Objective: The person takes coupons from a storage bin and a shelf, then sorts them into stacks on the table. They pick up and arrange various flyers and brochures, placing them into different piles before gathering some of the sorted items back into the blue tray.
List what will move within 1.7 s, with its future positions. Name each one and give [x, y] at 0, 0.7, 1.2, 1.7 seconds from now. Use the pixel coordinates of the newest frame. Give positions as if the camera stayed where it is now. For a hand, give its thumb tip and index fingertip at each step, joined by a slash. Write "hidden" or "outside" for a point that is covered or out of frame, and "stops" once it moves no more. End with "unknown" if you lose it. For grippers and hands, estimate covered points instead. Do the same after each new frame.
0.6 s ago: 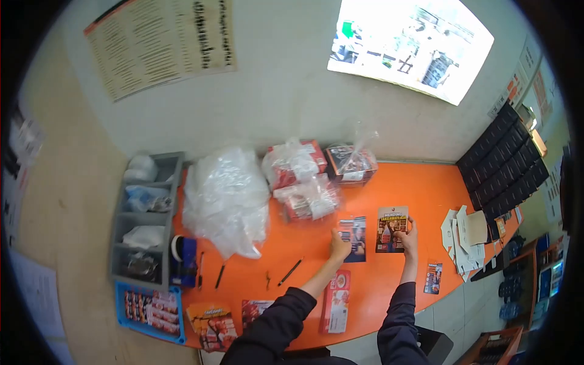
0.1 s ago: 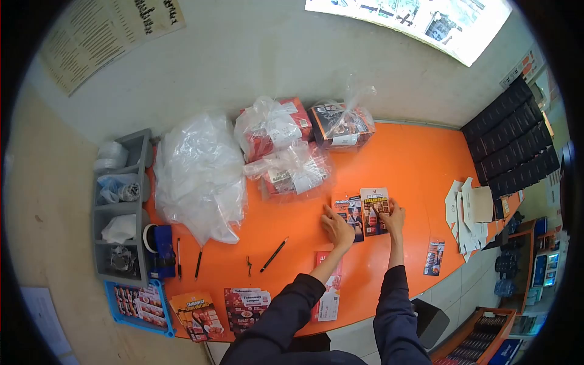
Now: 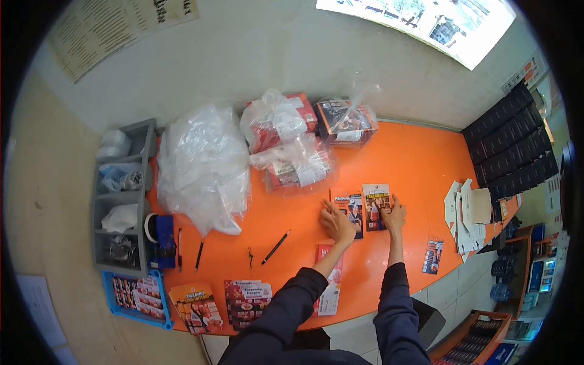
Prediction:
left hand: [347, 220]/[327, 201] [240, 341]/[234, 323] [259, 316]/[231, 295] [198, 350]/[191, 334]
right hand: [385, 211]/[396, 197] [265, 315]/[278, 299] [260, 313]/[273, 301] [211, 316]/[215, 299]

